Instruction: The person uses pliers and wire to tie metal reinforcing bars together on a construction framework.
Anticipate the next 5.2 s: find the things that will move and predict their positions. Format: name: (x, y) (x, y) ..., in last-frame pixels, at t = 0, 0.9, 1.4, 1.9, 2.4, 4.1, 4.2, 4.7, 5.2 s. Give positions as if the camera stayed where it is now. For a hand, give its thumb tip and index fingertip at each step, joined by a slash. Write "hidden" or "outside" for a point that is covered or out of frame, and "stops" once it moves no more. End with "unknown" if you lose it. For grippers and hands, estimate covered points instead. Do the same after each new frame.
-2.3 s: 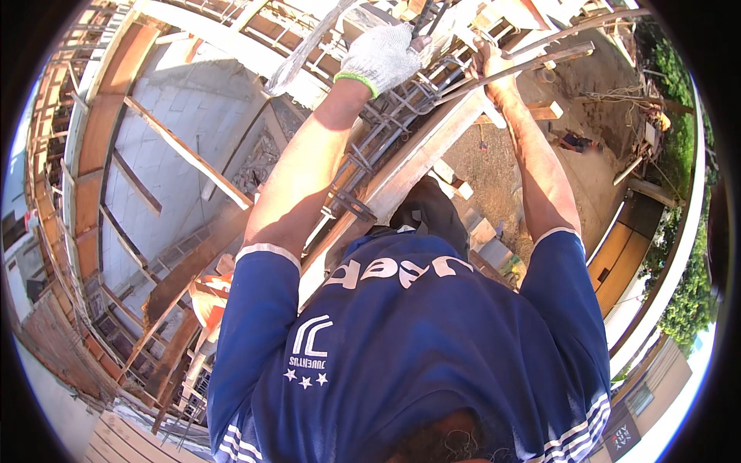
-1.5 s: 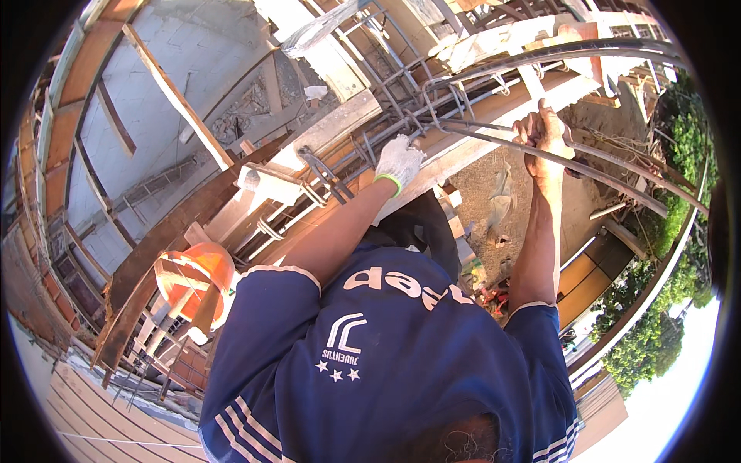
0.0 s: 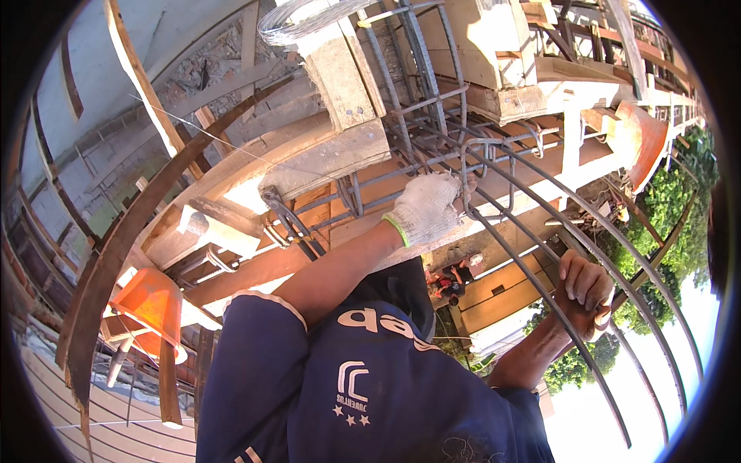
steel tying pliers: (293, 225) (293, 225) (293, 225) (293, 225) (293, 225) (297, 171) (300, 190) (447, 262) (504, 225)
short piece of thin tie wire: hidden hidden hidden hidden hidden hidden outside hidden (115, 296)
left hand: (457, 193)/(463, 187) (475, 198)/(477, 182) (441, 255)/(444, 242) (400, 233)/(396, 229) (386, 240)/(380, 245) outside outside unknown
right hand: (611, 315)/(589, 309) (627, 247)/(604, 267) (633, 200)/(613, 224) (624, 181)/(608, 203) (614, 261)/(579, 272) (320, 206)/(344, 192) (306, 213)/(313, 193) (430, 283)/(434, 272) (502, 253)/(507, 221)

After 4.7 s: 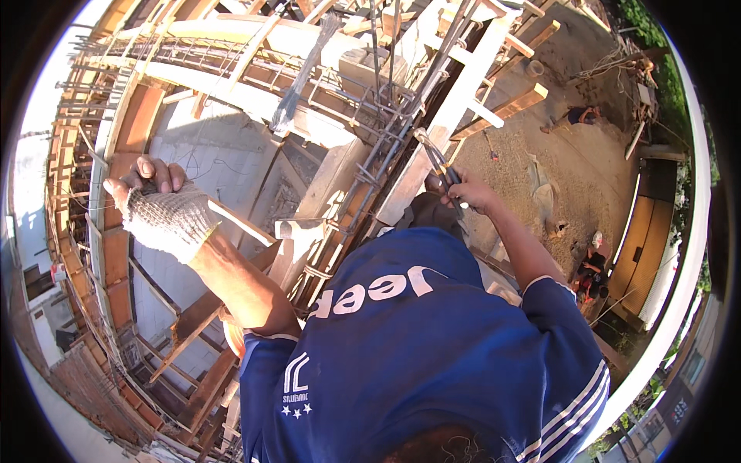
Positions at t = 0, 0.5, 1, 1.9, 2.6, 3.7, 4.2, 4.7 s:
steel tying pliers: (440, 166) (459, 119) (455, 115) (410, 154) (406, 168) (402, 148) (345, 118) (329, 120)
short piece of thin tie wire: (113, 201) (229, 192) (271, 224) (292, 216) (280, 222) (285, 230) (278, 246) (269, 289)
left hand: (114, 175)/(143, 180) (249, 195)/(263, 210) (281, 229)/(290, 239) (305, 215)/(309, 225) (293, 224)/(298, 231) (296, 234)/(301, 241) (285, 249)/(296, 259) (278, 291)/(296, 299)
right hand: (448, 190)/(443, 181) (483, 136)/(466, 119) (488, 126)/(469, 111) (403, 159)/(400, 170) (398, 172)/(397, 176) (393, 142)/(387, 146) (347, 103)/(337, 107) (346, 104)/(335, 112)

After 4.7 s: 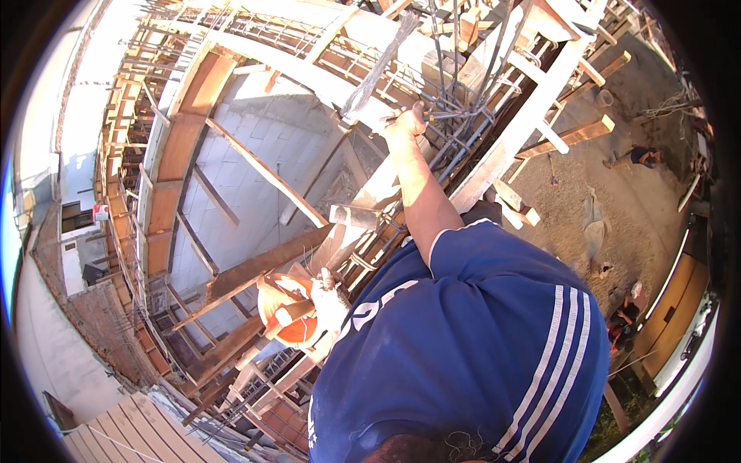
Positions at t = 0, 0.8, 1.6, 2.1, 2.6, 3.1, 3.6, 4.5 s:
steel tying pliers: (405, 115) (485, 137) (476, 197) (451, 150) (430, 144) (407, 126) (404, 123) (481, 164)
short piece of thin tie wire: (314, 264) (313, 242) (327, 236) (331, 243) (328, 245) (322, 250) (321, 264) (328, 236)
left hand: (323, 269)/(338, 281) (318, 242)/(330, 254) (333, 237)/(345, 249) (337, 244)/(347, 254) (332, 247)/(344, 258) (330, 251)/(341, 263) (326, 263)/(341, 273) (339, 239)/(351, 249)
right hand: (424, 103)/(412, 108) (470, 129)/(470, 130) (485, 218)/(479, 210) (449, 169)/(444, 164) (419, 147)/(422, 138) (408, 131)/(410, 121) (414, 114)/(409, 111) (482, 179)/(479, 179)

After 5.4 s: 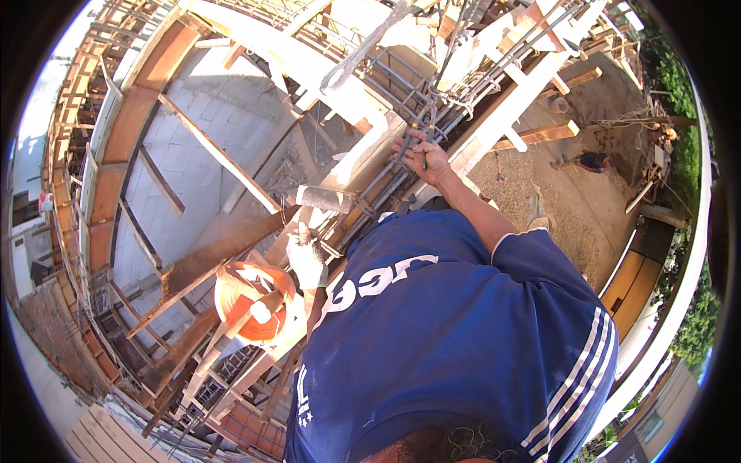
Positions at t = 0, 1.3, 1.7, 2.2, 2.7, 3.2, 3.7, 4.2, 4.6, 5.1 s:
steel tying pliers: (415, 137) (460, 113) (420, 145) (399, 131) (412, 132) (462, 114) (465, 140) (511, 171) (513, 115) (490, 73)
short piece of thin tie wire: (291, 221) (293, 222) (285, 217) (288, 220) (282, 227) (289, 218) (295, 182) hidden hidden hidden
left hand: (298, 227)/(313, 238) (302, 226)/(316, 237) (296, 220)/(310, 234) (299, 225)/(310, 238) (292, 233)/(303, 245) (301, 222)/(314, 234) (300, 183)/(313, 182) outside (445, 24)/(427, 9) (440, 28)/(432, 19)
right hand: (413, 149)/(407, 131) (471, 128)/(479, 131) (429, 151)/(417, 144) (406, 137)/(400, 124) (401, 126)/(402, 139) (468, 126)/(476, 132) (466, 158)/(460, 154) (505, 185)/(503, 186) (505, 130)/(505, 131) (508, 90)/(499, 76)

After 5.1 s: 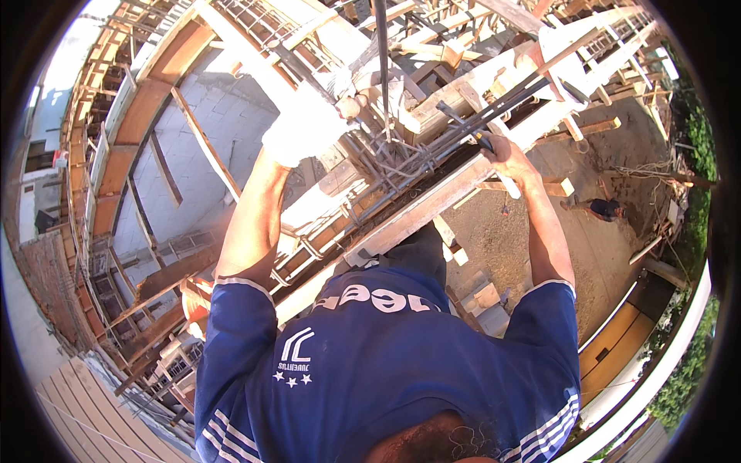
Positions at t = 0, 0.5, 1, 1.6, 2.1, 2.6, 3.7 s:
steel tying pliers: (469, 128) (408, 114) hidden hidden hidden hidden hidden
left hand: (360, 102)/(364, 84) (358, 127)/(356, 106) (365, 126)/(344, 99) (394, 84)/(374, 58) (394, 82)/(378, 51) (397, 84)/(378, 57) (400, 80)/(383, 50)
right hand: (486, 151)/(479, 133) (421, 110)/(412, 111) (394, 91)/(389, 94) (439, 73)/(436, 75) (409, 56)/(413, 50) (369, 73)/(368, 67) (354, 69)/(347, 78)

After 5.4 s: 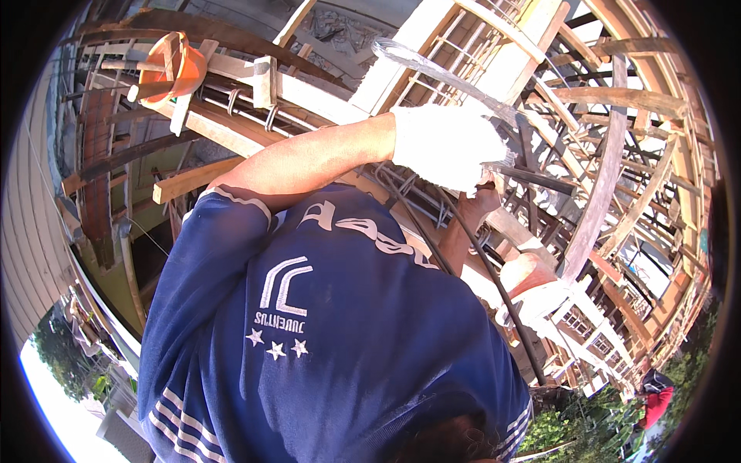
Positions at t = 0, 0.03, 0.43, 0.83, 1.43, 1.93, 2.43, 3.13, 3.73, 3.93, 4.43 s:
steel tying pliers: hidden hidden (470, 193) (464, 156) (472, 219) (468, 211) (460, 232) (460, 232) (460, 232) (460, 232) hidden
left hand: (467, 186)/(495, 157) (468, 186)/(495, 158) (470, 169)/(489, 146) (453, 162)/(458, 135) (406, 146)/(422, 128) (428, 147)/(435, 125) (426, 144)/(446, 116) (478, 165)/(458, 135) (358, 131)/(364, 107) (356, 212)/(360, 195) (358, 197)/(372, 182)
right hand: (506, 183)/(494, 181) (506, 186)/(494, 184) (496, 196)/(492, 189) (491, 148)/(494, 150) (486, 239)/(490, 232) (488, 235)/(481, 237) (449, 239)/(484, 225) (480, 279)/(439, 265) (484, 278)/(453, 262) (441, 289)/(415, 277) (463, 293)/(425, 271)

